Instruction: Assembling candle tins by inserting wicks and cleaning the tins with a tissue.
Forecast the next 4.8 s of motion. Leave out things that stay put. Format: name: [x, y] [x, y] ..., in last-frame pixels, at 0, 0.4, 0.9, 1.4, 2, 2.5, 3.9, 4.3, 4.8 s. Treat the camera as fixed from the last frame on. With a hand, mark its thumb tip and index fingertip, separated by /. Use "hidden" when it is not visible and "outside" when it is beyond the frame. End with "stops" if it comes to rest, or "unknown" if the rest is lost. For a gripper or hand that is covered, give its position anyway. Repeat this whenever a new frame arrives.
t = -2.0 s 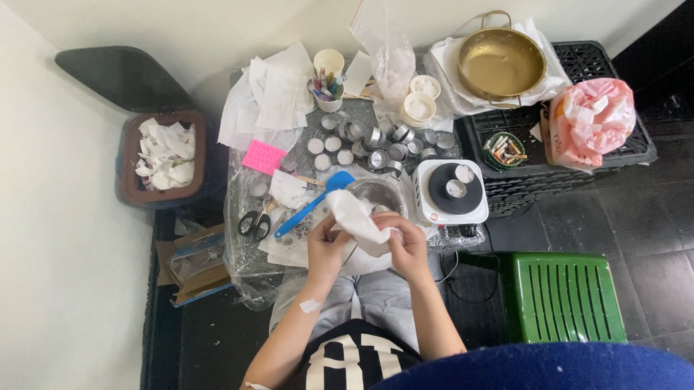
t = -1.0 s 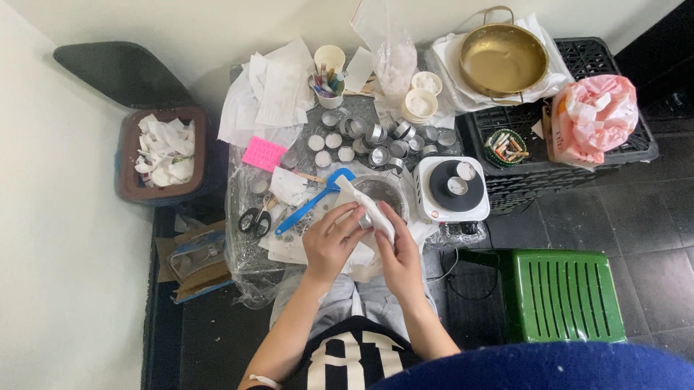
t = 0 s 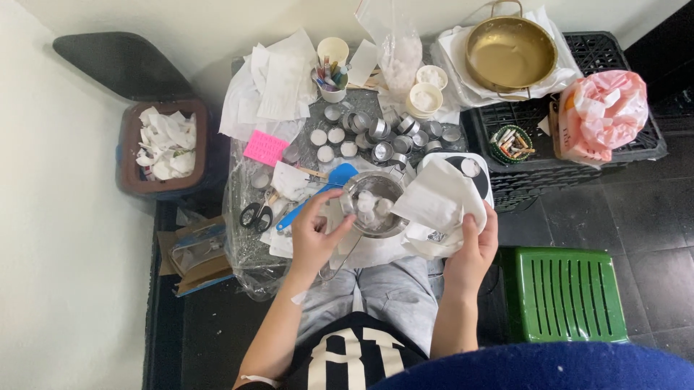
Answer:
white tissue: [439, 206] [422, 205] [360, 206] [272, 112] stops
small metal candle tin: [347, 203] [329, 214] [330, 212] stops
pink-handled needle tool: hidden hidden hidden hidden hidden hidden [433, 217] [502, 188] [496, 185]
left hand: [352, 217]/[340, 193] [333, 224]/[331, 203] [361, 227]/[350, 195] [241, 85]/[238, 77] [316, 123]/[331, 128] [340, 193]/[343, 178] [385, 231]/[385, 223] [353, 234]/[333, 204] [355, 251]/[339, 222]
right hand: [470, 216]/[474, 200] [452, 214]/[455, 200] [380, 203]/[373, 193] [365, 175]/[362, 155] [407, 209]/[404, 197] [377, 222]/[382, 213] [421, 219]/[414, 220] [493, 181]/[488, 180] [487, 180]/[484, 179]

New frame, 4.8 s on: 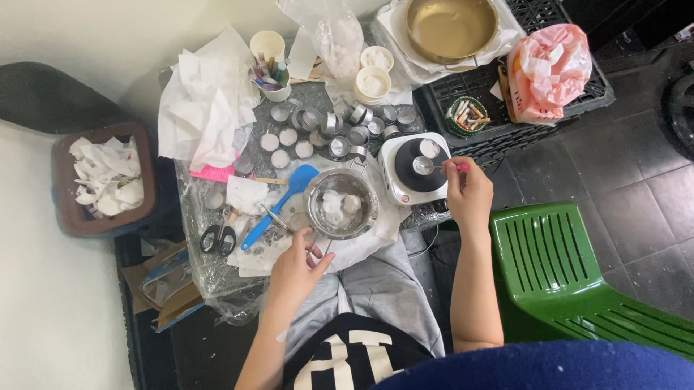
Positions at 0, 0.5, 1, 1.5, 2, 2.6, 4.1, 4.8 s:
pink-handled needle tool: [460, 167] [461, 168] [460, 170] [463, 172] [464, 170] [472, 174] [480, 183] [480, 184]
metal tweezers: [274, 218] [274, 218] [274, 218] [274, 218] [274, 218] [274, 218] [277, 206] [332, 179]
left hand: [333, 257]/[311, 231] [332, 254]/[321, 242] [330, 253]/[320, 239] [327, 253]/[313, 235] [326, 254]/[312, 235] [323, 251]/[312, 234] [290, 213]/[271, 209] [327, 187]/[333, 177]
right hand: [450, 164]/[448, 163] [450, 164]/[446, 164] [450, 166]/[445, 167] [451, 168]/[448, 169] [454, 165]/[451, 165] [461, 167]/[456, 167] [470, 175]/[463, 174] [470, 177]/[463, 176]

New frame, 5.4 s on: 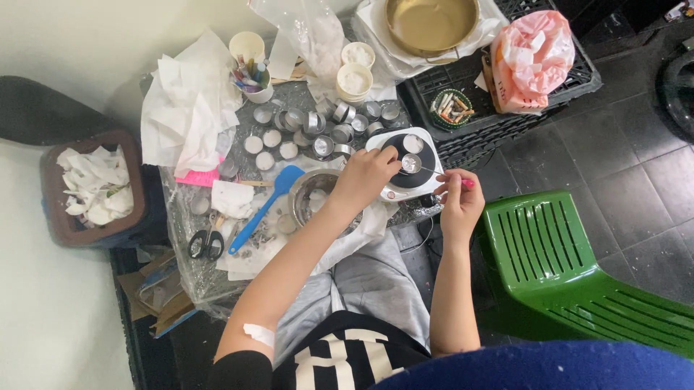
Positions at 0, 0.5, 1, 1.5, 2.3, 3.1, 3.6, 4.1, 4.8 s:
small metal candle tin with melting wax: [411, 164] [410, 163] [405, 167] [324, 199] [327, 196] [317, 189] [313, 190] [310, 188] [318, 191]
pink-handled needle tool: [466, 183] [467, 184] [475, 188] [449, 198] [386, 211] [375, 214] stops
metal tweezers: hidden hidden hidden [306, 199] [308, 197] [298, 193] [294, 193] [292, 190] [300, 193]
left hand: [386, 170]/[392, 169] [391, 170]/[396, 168] [379, 175]/[387, 173] [311, 202]/[312, 199] [303, 197]/[309, 201] [293, 193]/[300, 199] [287, 197]/[294, 199] [282, 194]/[292, 194] [295, 196]/[302, 198]
right hand: [455, 174]/[448, 173] [457, 175]/[450, 174] [467, 179]/[459, 179] [440, 192]/[431, 191] [376, 208]/[369, 207] [363, 211]/[359, 207] stops

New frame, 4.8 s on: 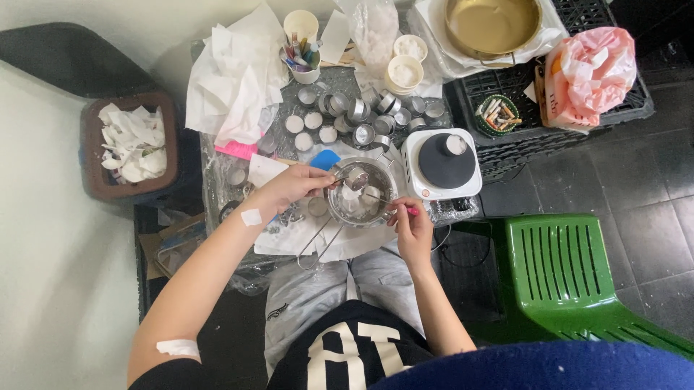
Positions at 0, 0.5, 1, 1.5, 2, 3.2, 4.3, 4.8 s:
small metal candle tin with melting wax: [356, 179] [279, 112] stops
metal tweezers: [337, 178] hidden hidden hidden hidden [345, 185] hidden [271, 228]
left hand: [332, 180]/[338, 183] [285, 119]/[284, 119] [277, 127]/[281, 120] [343, 184]/[348, 180] [346, 182]/[352, 176] [336, 187]/[339, 183] [274, 217]/[274, 214] [271, 236]/[270, 228]

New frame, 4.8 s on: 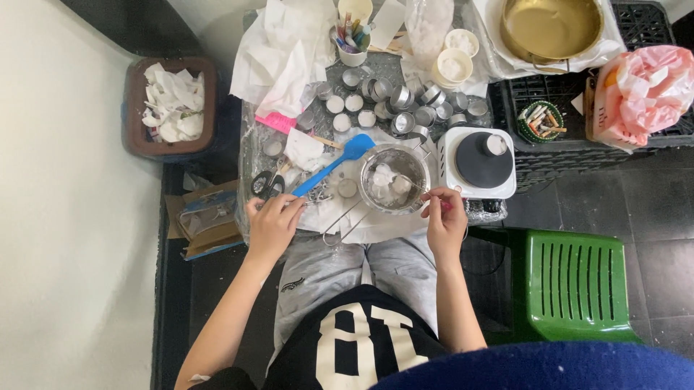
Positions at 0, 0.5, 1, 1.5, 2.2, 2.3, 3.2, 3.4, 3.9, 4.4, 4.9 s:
pink-handled needle tool: [442, 204] [458, 202] [462, 204] [465, 212] hidden hidden [461, 222] [450, 224] [445, 217] [440, 210] [435, 204]
metal tweezers: [304, 203] [360, 198] [359, 202] [346, 200] [348, 207] [348, 208] [341, 205] [332, 202] [334, 200] [328, 196] [324, 192]
left hand: [303, 210]/[302, 202] [359, 205]/[357, 195] [364, 205]/[361, 192] [344, 206]/[341, 182] [349, 213]/[347, 192] [350, 214]/[347, 192] [343, 214]/[336, 195] [336, 209]/[326, 193] [337, 210]/[326, 201] [332, 208]/[321, 199] [329, 198]/[314, 188]
right hand: [433, 197]/[433, 193] [448, 197]/[446, 190] [455, 196]/[453, 190] [461, 208]/[464, 199] [430, 190]/[433, 193] [430, 191]/[432, 195] [455, 214]/[446, 209] [444, 218]/[437, 213] [423, 210]/[427, 206] [431, 204]/[432, 196] [444, 201]/[444, 193]

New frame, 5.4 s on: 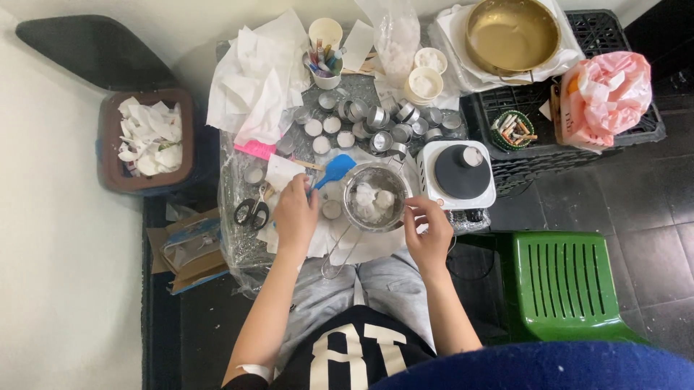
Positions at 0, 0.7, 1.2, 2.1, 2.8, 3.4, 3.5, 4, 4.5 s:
small metal candle tin: [332, 209] [329, 209] [318, 201] [322, 207] [336, 214] [336, 214] hidden hidden hidden
small candle tin with white wax: [321, 145] [321, 145] [321, 145] [321, 145] [321, 145] [343, 178] [359, 188] [388, 198] [388, 202]
left hand: [315, 192]/[305, 179] [327, 213]/[322, 193] [325, 214]/[312, 192] [325, 218]/[324, 196] [318, 164]/[311, 137] [329, 181]/[343, 164] [342, 190]/[360, 173] [365, 210]/[371, 191] [385, 218]/[384, 187]
right hand: [408, 208]/[409, 201] [404, 215]/[405, 210] [402, 220]/[404, 215] [363, 230]/[367, 227] [393, 219]/[384, 219] [381, 217]/[381, 202] [375, 219]/[381, 193] [387, 211]/[389, 186] [392, 211]/[384, 205]

